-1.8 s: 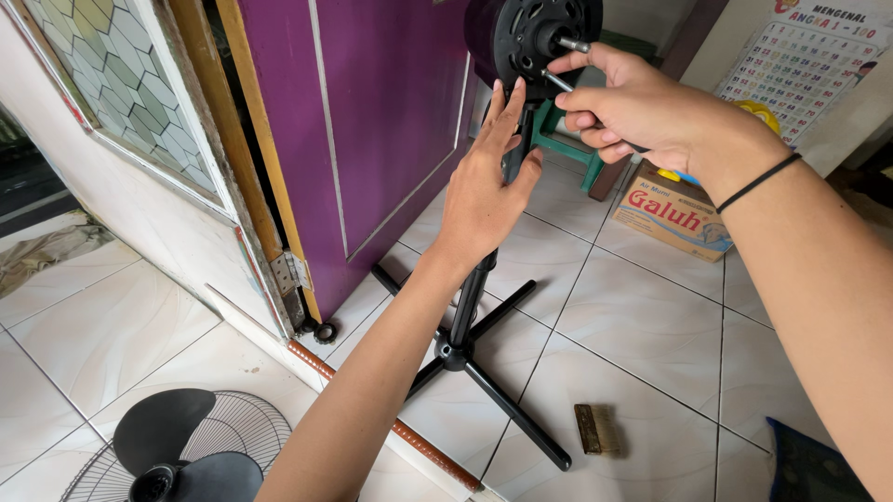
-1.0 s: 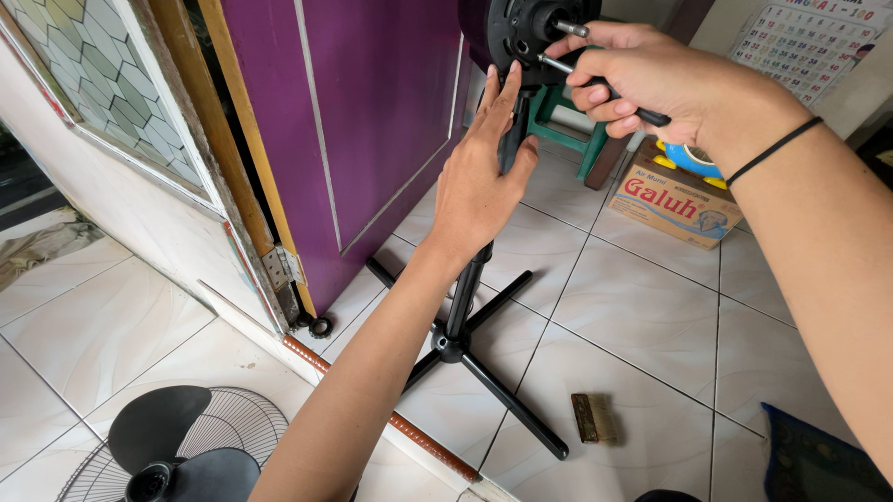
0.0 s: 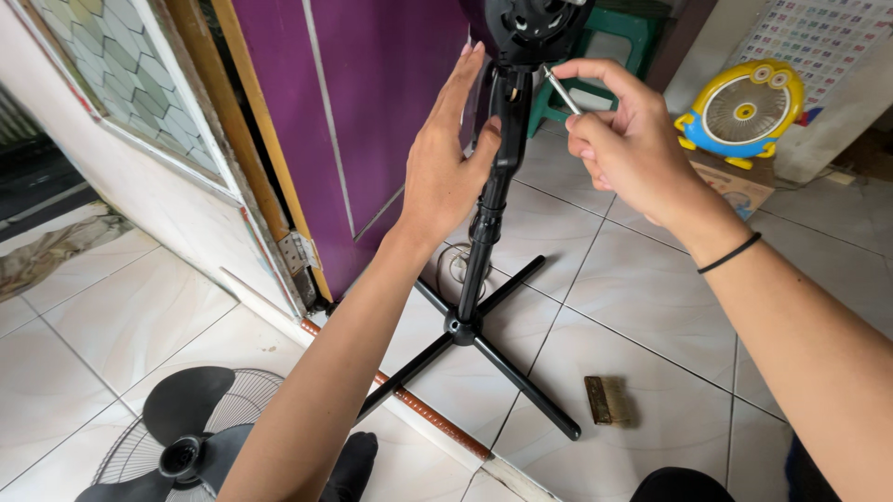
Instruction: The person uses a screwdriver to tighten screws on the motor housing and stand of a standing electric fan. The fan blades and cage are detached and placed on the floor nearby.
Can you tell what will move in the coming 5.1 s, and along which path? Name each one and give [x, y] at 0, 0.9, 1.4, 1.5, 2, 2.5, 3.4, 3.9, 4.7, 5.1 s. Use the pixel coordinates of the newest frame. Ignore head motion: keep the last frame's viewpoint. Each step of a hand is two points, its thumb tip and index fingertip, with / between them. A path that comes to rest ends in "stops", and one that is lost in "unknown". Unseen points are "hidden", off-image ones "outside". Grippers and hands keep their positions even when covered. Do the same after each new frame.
black-handled screwdriver: [579, 117] [495, 169] [501, 228] [500, 242] [523, 230] [519, 222] [522, 229] [536, 252] [542, 262] [548, 249]
left hand: [495, 119]/[474, 36] [355, 170]/[345, 102] [397, 191]/[387, 135] [401, 202]/[394, 148] [451, 212]/[451, 170] [461, 212]/[460, 174] [455, 218]/[456, 180] [460, 229]/[459, 191] [450, 236]/[455, 202] [463, 241]/[469, 208]
right hand: [575, 127]/[552, 78] [490, 178]/[468, 132] [481, 231]/[464, 196] [483, 241]/[467, 207] [518, 235]/[501, 200] [516, 227]/[501, 196] [520, 234]/[503, 199] [529, 253]/[514, 217] [530, 265]/[519, 224] [536, 246]/[540, 207]

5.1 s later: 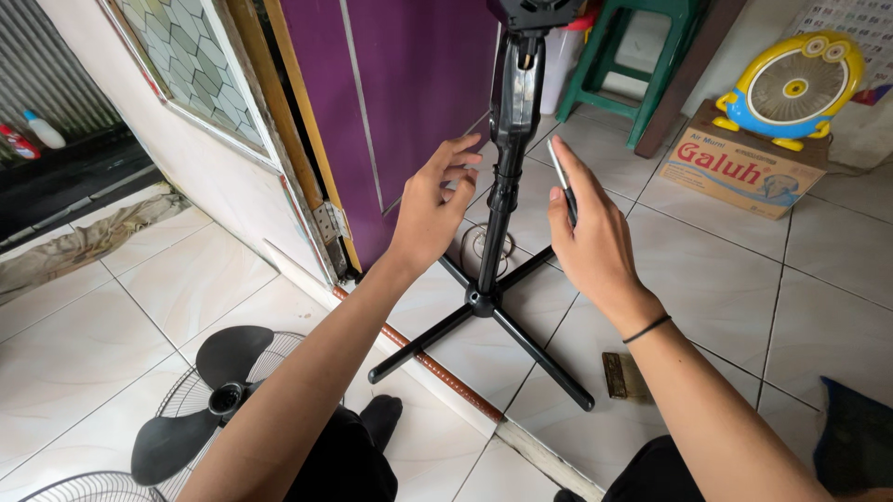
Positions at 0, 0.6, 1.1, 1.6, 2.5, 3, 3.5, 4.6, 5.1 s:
black-handled screwdriver: [567, 190] [579, 185] [565, 184] [550, 185] [546, 191] [546, 194] [547, 194] [533, 197] [535, 200]
black fan stand with motor housing: [508, 160] [508, 160] [513, 143] [507, 148] [497, 146] [509, 145] [519, 147] [506, 143] [506, 144]
left hand: [466, 180]/[475, 138] [482, 180]/[487, 134] [549, 50]/outside [549, 49]/outside [516, 10]/[500, 23] [549, 20]/[493, 7] [512, 105]/[468, 63] [525, 146]/[498, 98] [524, 149]/[492, 95]
right hand: [552, 187]/[558, 135] [559, 184]/[569, 135] [548, 182]/[556, 131] [534, 183]/[539, 133] [535, 195]/[539, 151] [531, 197]/[535, 172] [546, 197]/[532, 173] [537, 190]/[508, 168] [537, 192]/[511, 171]

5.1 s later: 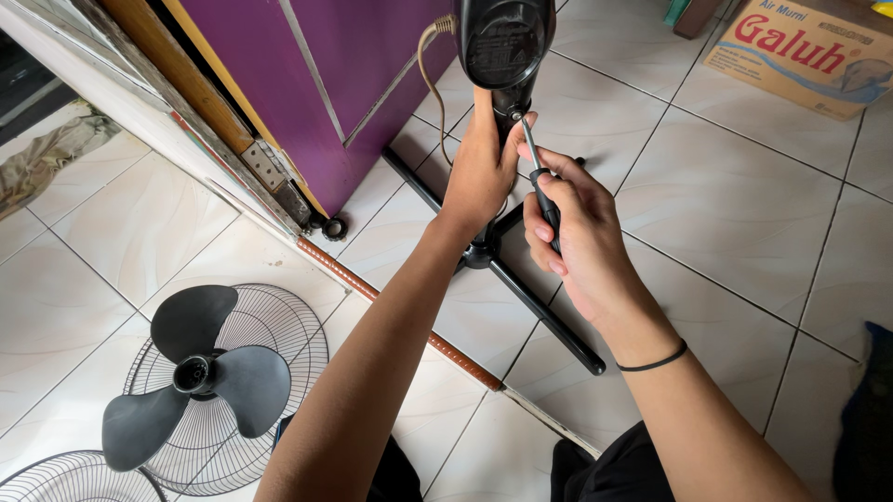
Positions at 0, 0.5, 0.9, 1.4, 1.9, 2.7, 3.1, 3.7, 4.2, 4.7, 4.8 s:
black-handled screwdriver: [543, 184] [540, 184] [539, 183] [534, 180] [536, 172] [542, 162] [542, 162] [547, 163] [546, 158] [553, 154] [553, 150]
left hand: [528, 120]/[489, 57] [531, 120]/[495, 61] [531, 123]/[496, 62] [528, 123]/[493, 61] [532, 114]/[499, 63] [535, 108]/[512, 86] [535, 105]/[513, 89] [539, 106]/[515, 86] [537, 106]/[515, 85] [538, 105]/[513, 69] [532, 106]/[504, 57]
right hand: [546, 176]/[514, 150] [544, 178]/[507, 157] [545, 175]/[508, 155] [539, 163]/[510, 137] [545, 142]/[521, 132] [544, 139]/[524, 114] [548, 143]/[524, 109] [552, 142]/[528, 122] [530, 153]/[535, 108] [574, 161]/[587, 102] [570, 157]/[587, 102]

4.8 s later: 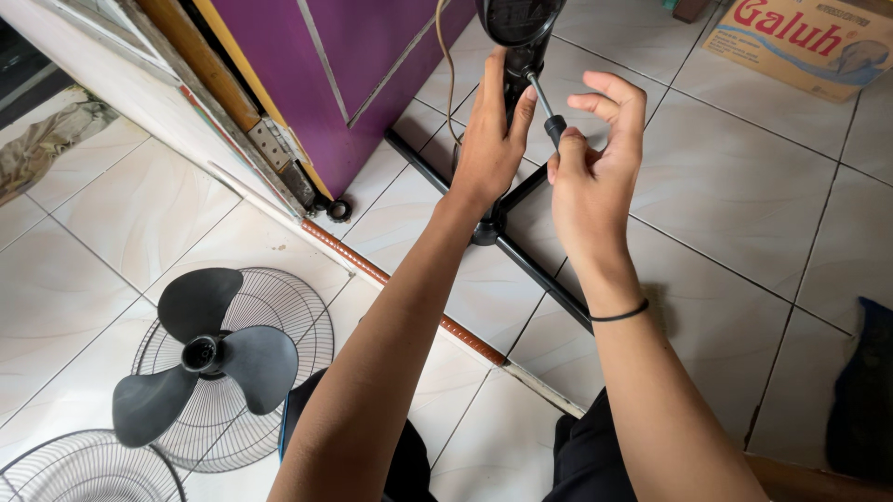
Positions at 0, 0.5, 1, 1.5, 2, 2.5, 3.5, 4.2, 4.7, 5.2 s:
black-handled screwdriver: [555, 128] [558, 125] [564, 120] [582, 124] [596, 117] [591, 124] [595, 120] [583, 126] stops
left hand: [534, 87]/[507, 39] [529, 112]/[501, 49] [540, 87]/[513, 38] [540, 88]/[510, 60] [528, 112]/[497, 48] [521, 117]/[496, 51] [544, 85]/[519, 44] [545, 88]/[520, 55] [543, 86]/[519, 50] [532, 97]/[512, 48]
right hand: [572, 135]/[589, 80] [575, 128]/[567, 107] [571, 118]/[570, 101] [592, 122]/[593, 114] [600, 116]/[611, 111] [611, 119]/[600, 122] [609, 114]/[611, 112] [582, 135]/[585, 122] [583, 129]/[581, 116] [596, 126]/[584, 125]

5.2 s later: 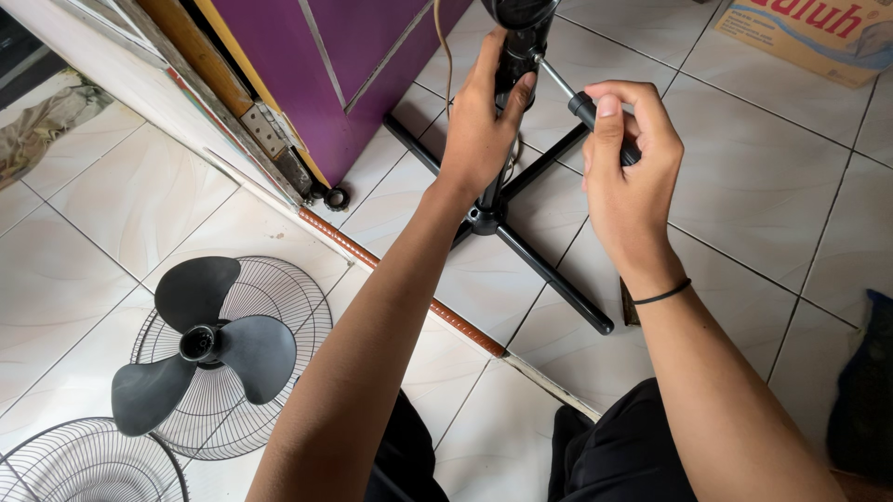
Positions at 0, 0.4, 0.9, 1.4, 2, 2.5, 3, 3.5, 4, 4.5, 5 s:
right hand: [601, 108]/[588, 107] [607, 101]/[600, 104] [593, 105]/[594, 101] [589, 113]/[602, 90] [576, 117]/[582, 96] [581, 116]/[590, 97] [583, 112]/[584, 91] [587, 107]/[589, 89] [574, 115]/[575, 100] [587, 109]/[585, 98] [577, 115]/[585, 96]

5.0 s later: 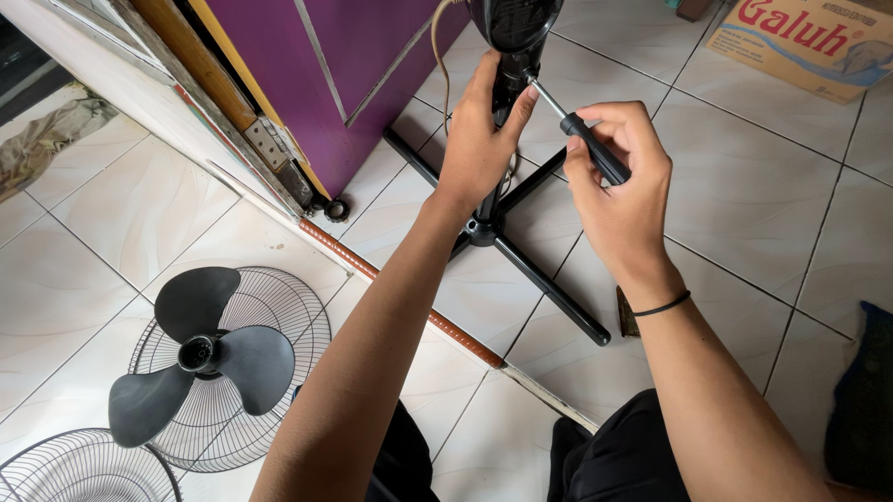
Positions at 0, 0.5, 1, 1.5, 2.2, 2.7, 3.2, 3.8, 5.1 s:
right hand: [570, 135]/[578, 117] [584, 125]/[582, 123] [571, 135]/[580, 119] [576, 126]/[577, 118] [584, 134]/[592, 132] [569, 131]/[584, 113] [569, 133]/[584, 107] [572, 132]/[589, 118] [568, 135]/[574, 123]

